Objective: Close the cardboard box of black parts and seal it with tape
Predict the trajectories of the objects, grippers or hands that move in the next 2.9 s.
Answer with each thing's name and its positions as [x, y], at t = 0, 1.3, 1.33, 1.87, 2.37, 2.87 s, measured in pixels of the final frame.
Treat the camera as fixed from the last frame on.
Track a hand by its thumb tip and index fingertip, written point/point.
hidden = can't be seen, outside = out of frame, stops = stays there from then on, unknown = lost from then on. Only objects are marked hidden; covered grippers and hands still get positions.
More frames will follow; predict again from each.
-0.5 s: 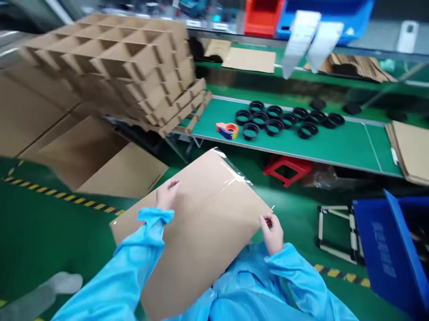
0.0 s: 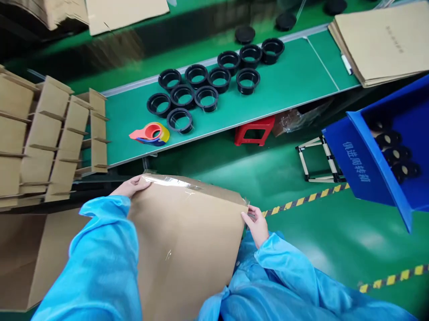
taped cardboard box: [184, 245] [184, 235] [184, 236] [196, 243] [190, 246] [195, 241]
left hand: [154, 182]/[154, 178] [153, 175]/[150, 176] [154, 175]/[150, 176] [155, 175]/[151, 175] [152, 176]/[157, 173] [142, 170]/[143, 169]
right hand: [243, 213]/[246, 207] [244, 205]/[248, 211] [244, 205]/[248, 211] [242, 201]/[242, 199] [168, 193]/[176, 183] [232, 196]/[229, 195]

